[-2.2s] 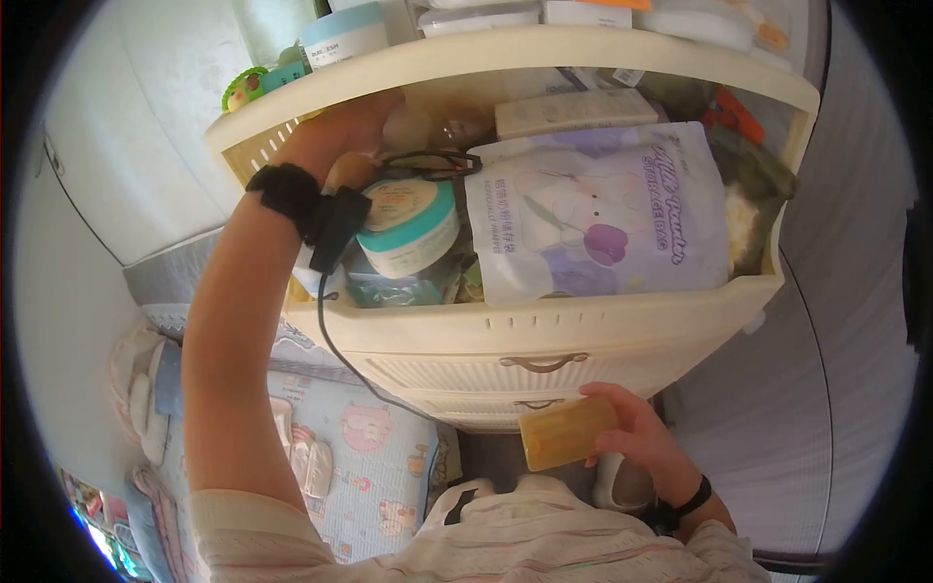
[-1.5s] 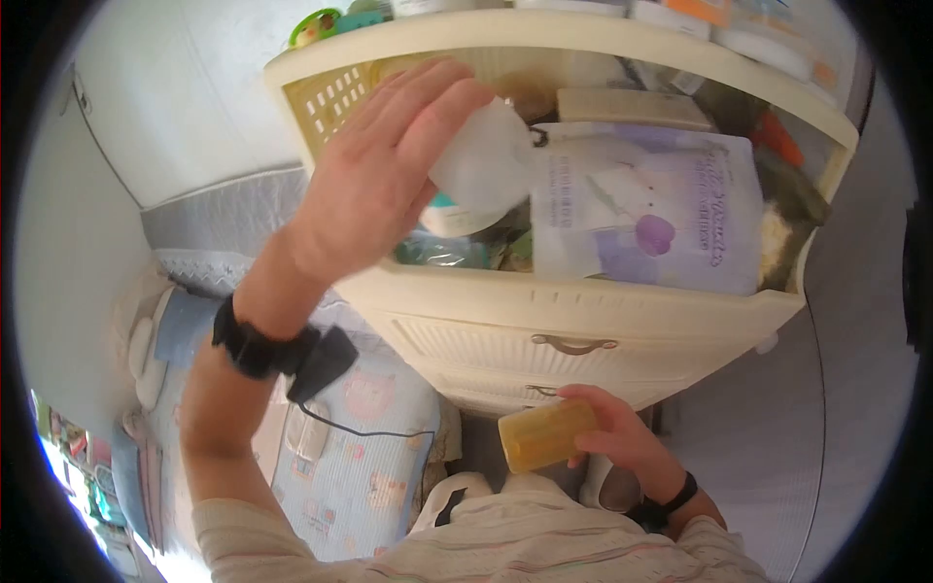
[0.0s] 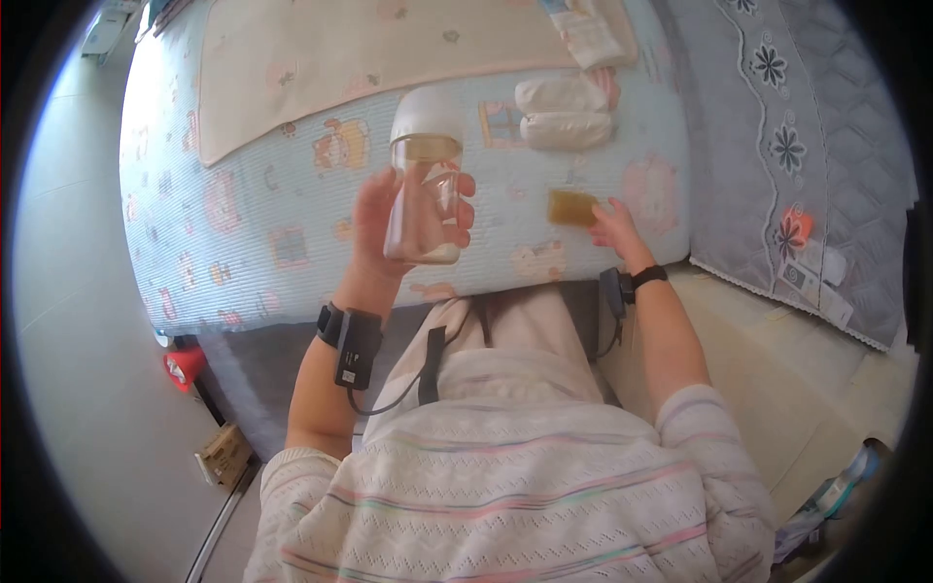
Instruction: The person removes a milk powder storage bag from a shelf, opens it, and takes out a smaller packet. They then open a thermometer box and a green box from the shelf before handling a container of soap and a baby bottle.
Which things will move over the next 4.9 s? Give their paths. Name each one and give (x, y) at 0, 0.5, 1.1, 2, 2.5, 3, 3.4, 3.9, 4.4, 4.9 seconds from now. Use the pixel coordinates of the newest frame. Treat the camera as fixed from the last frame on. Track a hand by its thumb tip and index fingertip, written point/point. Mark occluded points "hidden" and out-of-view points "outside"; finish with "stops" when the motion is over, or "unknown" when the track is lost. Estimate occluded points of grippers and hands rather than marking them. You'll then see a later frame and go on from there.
clear baby bottle: (426, 182) (506, 222) (589, 217) (541, 203) (328, 237) (475, 171) (509, 177) (510, 180) (522, 182) (525, 184)
translucent bottle cap: (427, 109) (549, 149) (634, 171) (585, 139) (454, 139) (578, 138) (597, 165) (599, 171) (606, 177) (610, 182)
left hand: (383, 168)/(457, 154) (516, 247)/(519, 193) (569, 278)/(563, 223) (521, 273)/(523, 222) (340, 297)/(351, 211) (450, 204)/(488, 158) (517, 251)/(489, 150) (521, 264)/(488, 153) (531, 267)/(500, 159) (539, 269)/(512, 160)
right hand: (593, 207)/(607, 199) (575, 175)/(569, 128) (620, 154)/(629, 140) (562, 158)/(561, 122) (479, 107)/(430, 118) (607, 112)/(554, 107) (626, 139)/(575, 124) (633, 147)/(574, 127) (643, 154)/(588, 135) (645, 158)/(593, 140)

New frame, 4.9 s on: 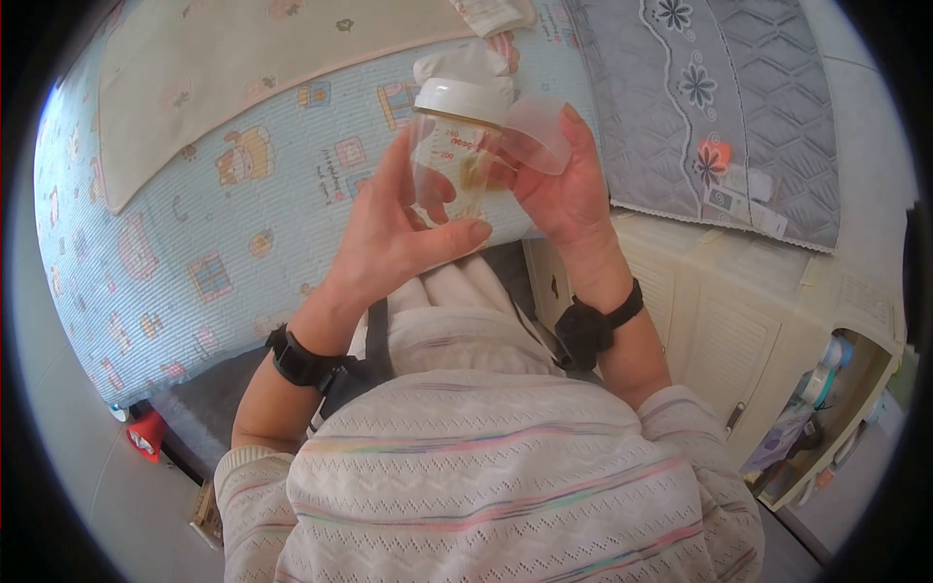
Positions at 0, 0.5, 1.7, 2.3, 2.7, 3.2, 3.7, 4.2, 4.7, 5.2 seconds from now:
clear baby bottle: (453, 150) (475, 169) (495, 158) (494, 156) (509, 145) (512, 140) (496, 156) (494, 159) (491, 164) (454, 152)
translucent bottle cap: (536, 136) (560, 114) (538, 76) (538, 73) (556, 71) (558, 71) (535, 84) (528, 90) (523, 96) (485, 81)
left hand: (486, 233)/(433, 130) (495, 248)/(450, 148) (497, 266)/(473, 139) (497, 259)/(473, 138) (506, 231)/(490, 125) (475, 156)/(488, 123) (469, 161)/(490, 139) (462, 168)/(487, 144) (460, 175)/(488, 150) (407, 151)/(474, 153)
right hand: (571, 107)/(513, 98) (592, 86)/(542, 75) (574, 66)/(530, 54) (571, 69)/(528, 56) (589, 67)/(538, 56) (560, 86)/(533, 65) (534, 102)/(518, 79) (522, 109)/(509, 86) (517, 114)/(505, 91) (520, 115)/(490, 91)

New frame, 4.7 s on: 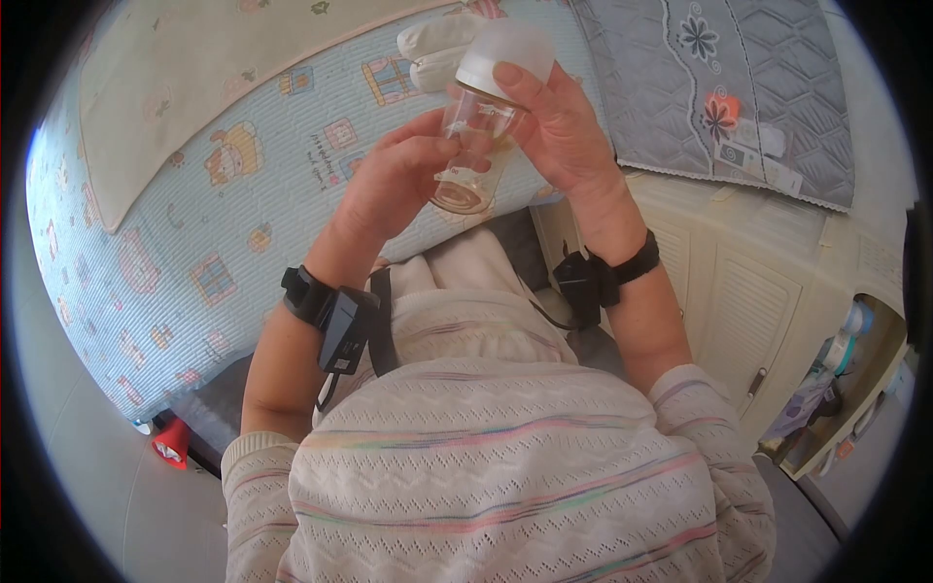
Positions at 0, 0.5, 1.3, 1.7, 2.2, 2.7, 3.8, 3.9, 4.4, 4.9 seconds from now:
clear baby bottle: (483, 127) (439, 119) (388, 150) (390, 174) (452, 157) (660, 261) (873, 357) (877, 344) (883, 296) (879, 288)
translucent bottle cap: (510, 50) (466, 39) (383, 82) (374, 110) (469, 92) (690, 210) (864, 356) (867, 344) (871, 296) (864, 287)
yellow soap container: hidden (493, 144) (480, 142) (468, 145) (526, 198) (606, 311) (666, 364) stops
left hand: (448, 142)/(479, 113) (388, 123)/(464, 118) (360, 164)/(407, 134) (381, 195)/(399, 153) (452, 191)/(469, 150) (670, 324)/(678, 249) (870, 344)/(885, 353) (873, 333)/(888, 339) (883, 286)/(896, 282) (888, 275)/(890, 281)
right hand: (505, 68)/(489, 47) (509, 71)/(475, 50) (494, 161)/(485, 120) (478, 164)/(479, 135) (528, 221)/(532, 188) (607, 346)/(616, 305) (666, 386)/(667, 358) (667, 386)/(668, 357) stops

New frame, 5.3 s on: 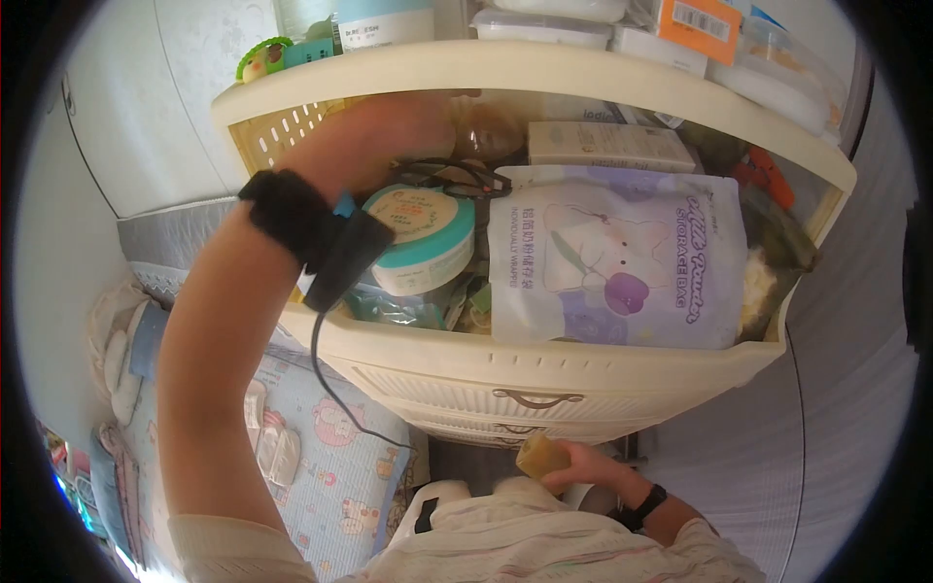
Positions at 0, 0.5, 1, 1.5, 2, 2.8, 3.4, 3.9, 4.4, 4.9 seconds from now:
yellow soap container: (542, 456) (558, 463) (563, 458) (563, 457) (563, 457) (693, 298) (485, 110) (410, 88) (413, 89) (404, 91)
left hand: (460, 140)/(466, 92) (496, 172)/(503, 116) (503, 180)/(510, 127) (494, 162)/(487, 110) (491, 164)/(500, 130) (306, 355)/(310, 329) (268, 420)/(265, 405) (287, 438)/(284, 424) (298, 441)/(297, 426) unknown
right hand: (544, 483)/(539, 451) (557, 483)/(554, 453) (563, 477)/(559, 450) (561, 477)/(557, 449) (563, 478)/(560, 450) (690, 373)/(704, 257) (489, 147)/(497, 73) (399, 126)/(428, 91) (409, 118)/(432, 68) (420, 113)/(446, 95)

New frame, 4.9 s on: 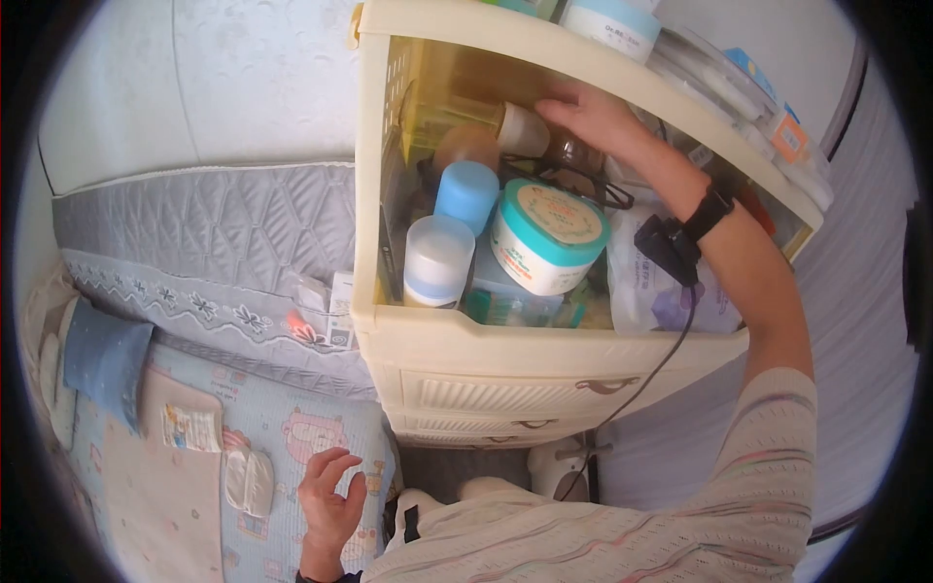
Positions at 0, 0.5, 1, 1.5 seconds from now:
right hand: (538, 110)/(549, 98) (543, 177)/(516, 121) (489, 165)/(444, 139) (478, 154)/(449, 126)

